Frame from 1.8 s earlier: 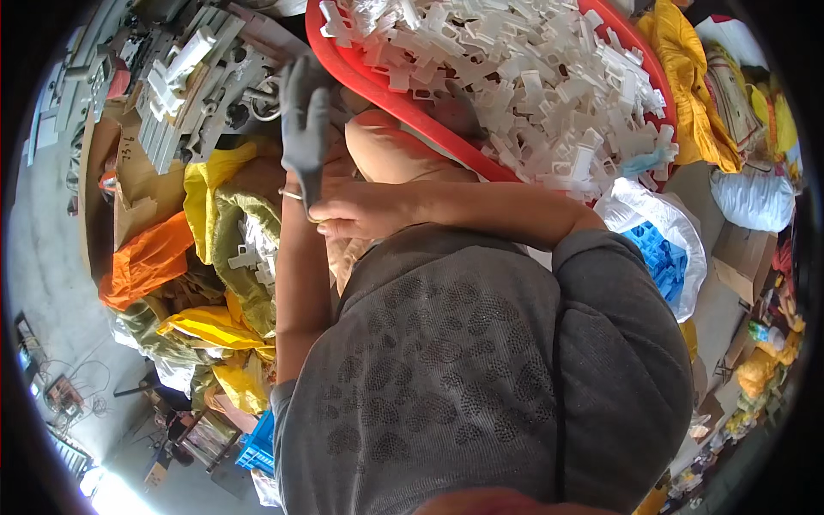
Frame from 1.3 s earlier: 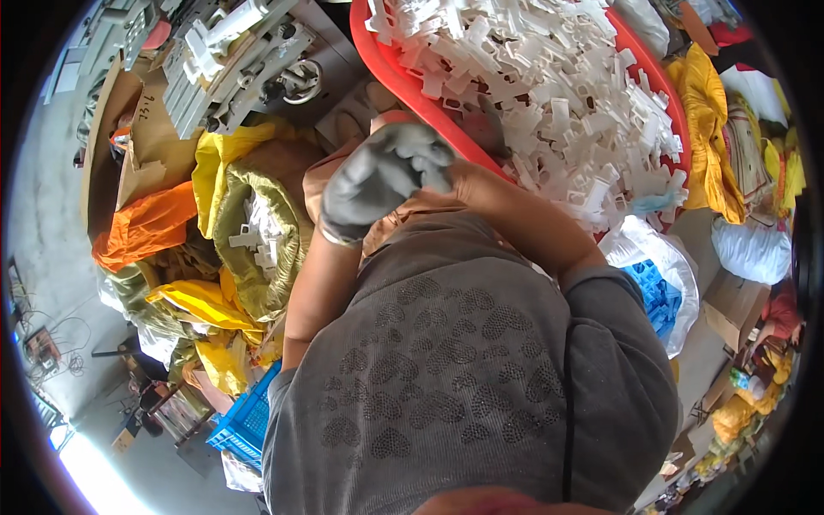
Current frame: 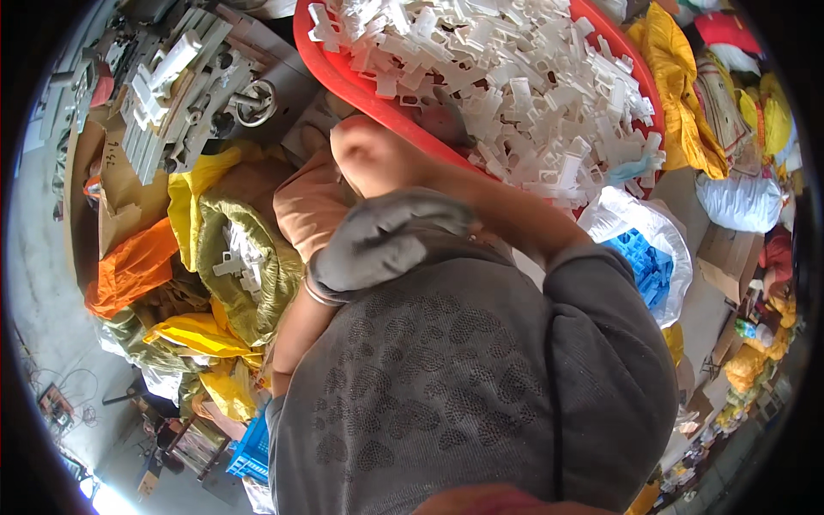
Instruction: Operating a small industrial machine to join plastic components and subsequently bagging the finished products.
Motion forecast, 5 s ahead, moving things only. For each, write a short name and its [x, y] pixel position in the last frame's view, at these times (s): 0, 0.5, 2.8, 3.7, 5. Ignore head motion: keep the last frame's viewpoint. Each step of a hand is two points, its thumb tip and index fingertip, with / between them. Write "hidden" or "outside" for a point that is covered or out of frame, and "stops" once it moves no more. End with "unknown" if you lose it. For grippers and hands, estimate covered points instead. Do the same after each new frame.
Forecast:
left hand: [411, 237]/[448, 205] [380, 163]/[391, 152] [404, 94]/[393, 90] [403, 90]/[392, 79] [419, 150]/[415, 146]
right hand: [355, 164]/[355, 160] [468, 121]/[464, 108] outside [331, 40]/[342, 28] [374, 63]/[347, 69]

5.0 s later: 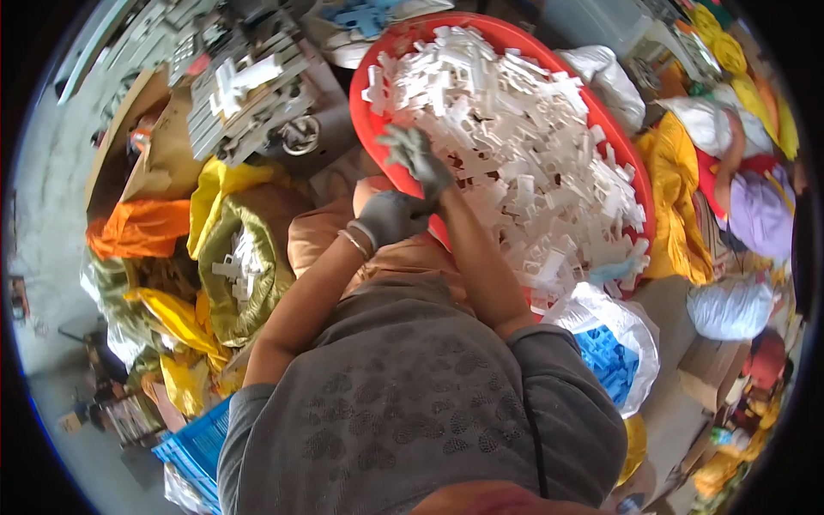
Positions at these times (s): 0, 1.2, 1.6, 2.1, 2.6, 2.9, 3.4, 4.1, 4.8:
left hand: [429, 217]/[426, 213] [410, 184]/[400, 185] [420, 142]/[409, 141] [430, 161]/[419, 158] [335, 238]/[337, 244] [357, 262]/[356, 265] [374, 253]/[373, 255] [357, 258]/[362, 257] [347, 252]/[352, 254]
right hand: [414, 132]/[392, 130] [417, 110]/[399, 104] [436, 45]/[408, 30] [449, 61]/[419, 56] [621, 200]/[640, 203] [603, 206]/[607, 209] [535, 165]/[548, 160] [500, 164]/[503, 154] [597, 248]/[602, 250]

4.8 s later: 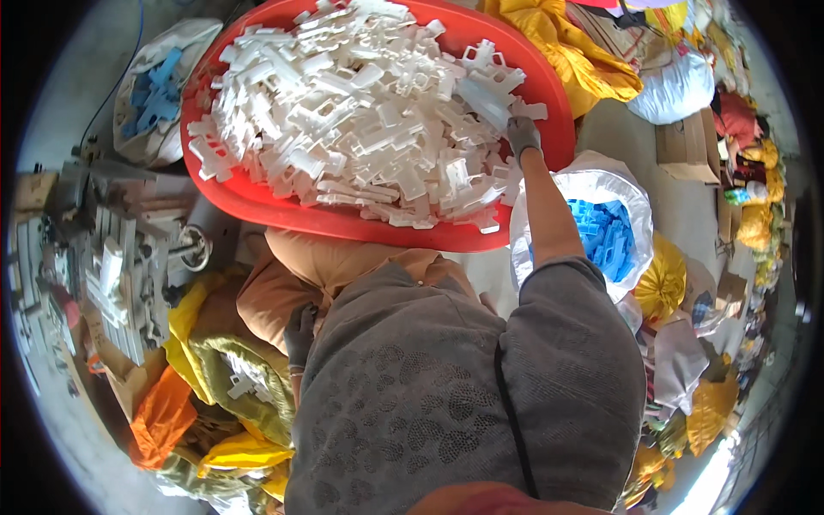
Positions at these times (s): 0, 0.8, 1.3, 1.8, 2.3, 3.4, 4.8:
light blue face mask: [485, 100] [541, 118] [622, 71] [611, 60] [629, 23] outside hidden
left hand: [305, 310]/[310, 306] [286, 251]/[292, 254] [289, 289]/[298, 290] [286, 286]/[293, 287] [306, 292]/[306, 290] [308, 303]/[308, 298] [249, 352]/[243, 341]
right hand: [504, 123]/[510, 119] [535, 102]/[526, 83] [570, 72]/[571, 72] [586, 55]/[591, 53] [649, 40]/[635, 26] [423, 135]/[415, 107] [389, 107]/[385, 78]

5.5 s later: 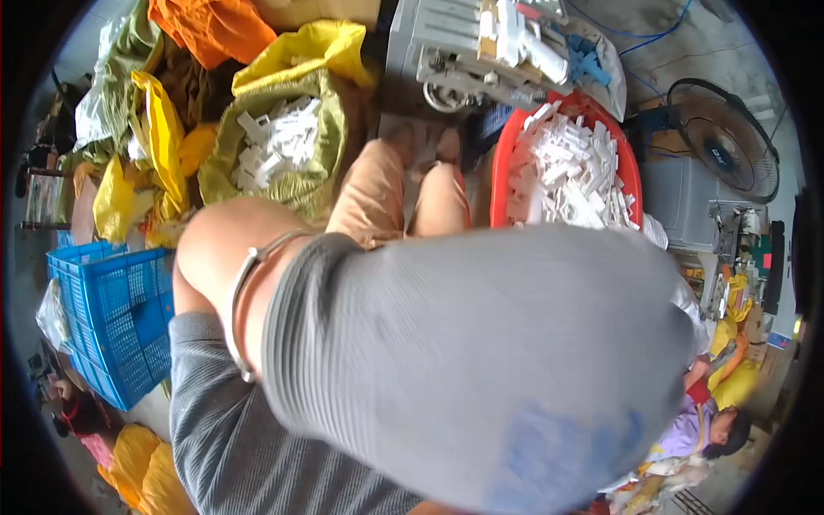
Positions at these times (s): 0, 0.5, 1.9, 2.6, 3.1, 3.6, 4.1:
white plastic toy gun: [528, 41] [528, 41] [297, 108] hidden hidden hidden hidden
white plastic toy gun: hidden [564, 221] [526, 45] stops
white plastic toy gun: hidden hidden hidden hidden [552, 233] [623, 353] [627, 347]
left hand: [614, 429]/[674, 367] [467, 222]/[496, 186] [276, 132]/[270, 121] [307, 171]/[310, 163] [334, 153]/[337, 147] [334, 153]/[337, 148] [326, 165]/[329, 161]
right hand: [578, 255]/[561, 244] [572, 236]/[556, 223] [578, 125]/[582, 99] [535, 218]/[544, 203] [546, 255]/[559, 245] [601, 359]/[603, 360] [580, 323]/[583, 321]

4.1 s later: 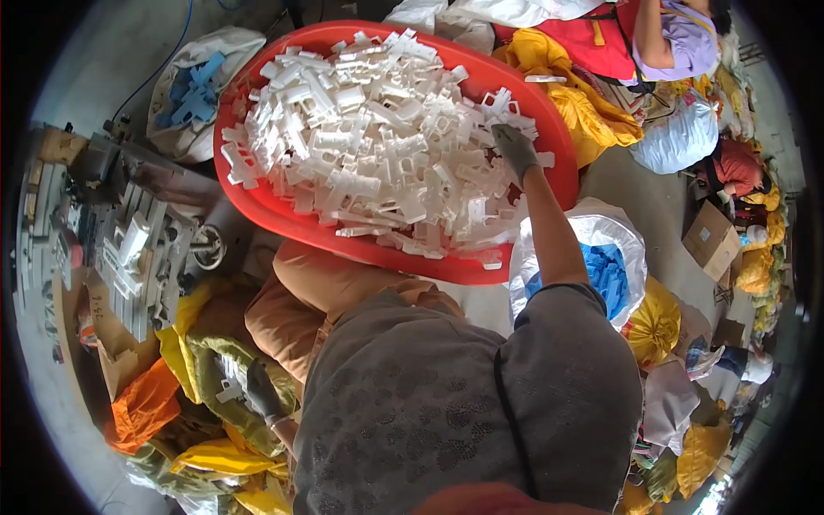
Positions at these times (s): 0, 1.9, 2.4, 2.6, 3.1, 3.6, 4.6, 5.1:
white plastic toy gun: [129, 250] [129, 250] [129, 250] [131, 243] [173, 383] hidden hidden hidden
white plastic toy gun: hidden [391, 174] [333, 146] [246, 135] [121, 261] stops
left hand: [255, 366]/[255, 359] [254, 360]/[249, 352] [137, 305]/[119, 296] [138, 275]/[118, 262] [194, 399]/[185, 398] [240, 405]/[237, 402] [220, 372]/[216, 365] [199, 369]/[194, 360]
right hand: [496, 132]/[495, 127] [424, 190]/[414, 164] [377, 155]/[366, 130] [310, 145]/[298, 123] [157, 218]/[132, 222] [320, 101]/[308, 89] [405, 189]/[383, 179] [385, 158]/[385, 151]

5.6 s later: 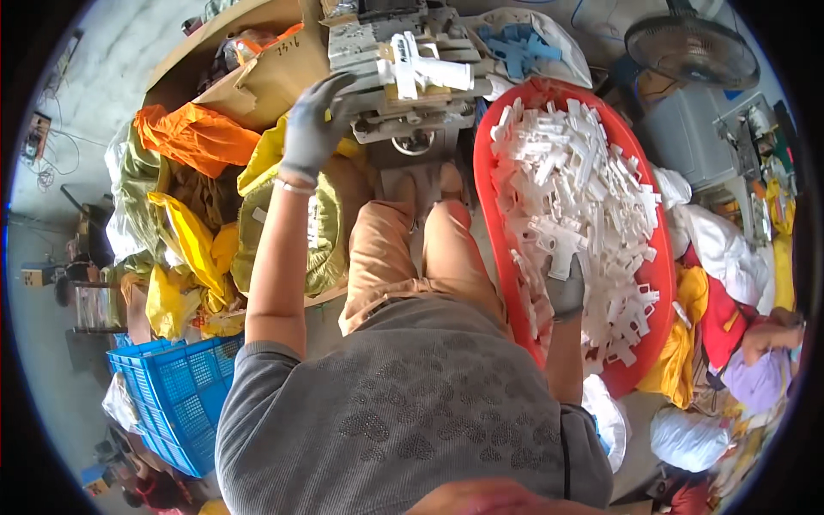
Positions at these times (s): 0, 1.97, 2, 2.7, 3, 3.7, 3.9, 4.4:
white plastic toy gun: [424, 70] [424, 70] [424, 70] [405, 55] [285, 140] hidden hidden hidden
white plastic toy gun: [559, 241] [524, 243] [525, 242] [556, 132] [424, 56] [432, 69] stops
left hand: [355, 99]/[351, 79] [320, 197]/[322, 189] [320, 190]/[322, 182] [379, 78]/[370, 57] [278, 171]/[270, 159] [323, 224]/[326, 218] [336, 223]/[337, 216] [337, 220]/[340, 213]
right hand: [576, 254]/[562, 245] [525, 246]/[525, 239] [528, 243]/[528, 236] [566, 169]/[567, 147] [469, 82]/[460, 52] [545, 245]/[543, 228] [540, 292]/[549, 265] [569, 259]/[575, 247]

